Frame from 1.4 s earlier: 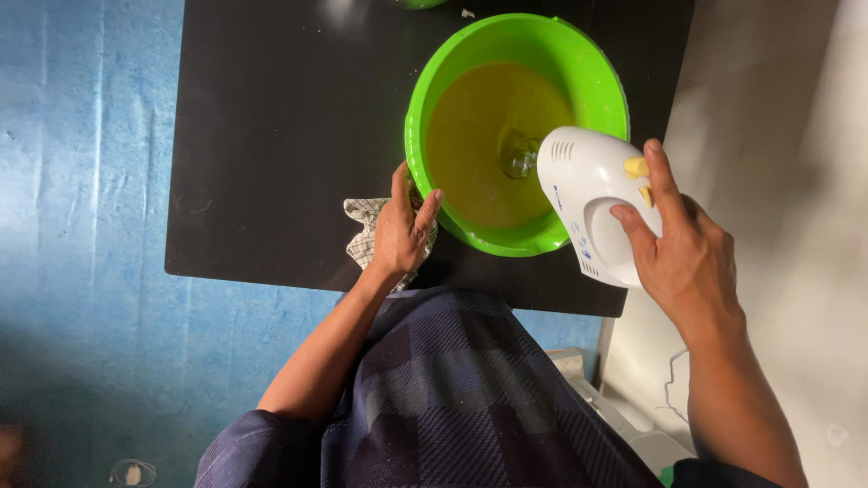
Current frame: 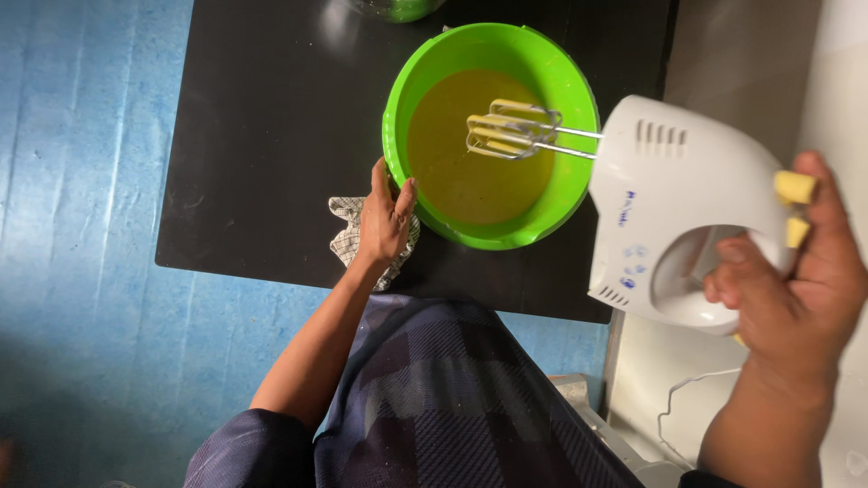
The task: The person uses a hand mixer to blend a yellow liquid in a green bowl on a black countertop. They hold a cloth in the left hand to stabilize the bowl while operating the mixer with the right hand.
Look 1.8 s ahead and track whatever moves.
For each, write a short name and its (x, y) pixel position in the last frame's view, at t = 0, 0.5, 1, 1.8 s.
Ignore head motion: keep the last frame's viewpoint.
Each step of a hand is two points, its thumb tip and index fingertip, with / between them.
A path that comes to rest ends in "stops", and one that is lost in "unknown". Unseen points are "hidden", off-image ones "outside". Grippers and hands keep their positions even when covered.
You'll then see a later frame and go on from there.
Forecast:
white hand mixer: (685, 210) (685, 221) (581, 262) (568, 255)
left hand: (410, 180)/(395, 159) (411, 180)/(397, 159) (390, 180)/(378, 158) (387, 182)/(376, 165)
right hand: (730, 238)/(809, 163) (727, 257)/(801, 198) (600, 296)/(632, 275) (575, 308)/(633, 265)

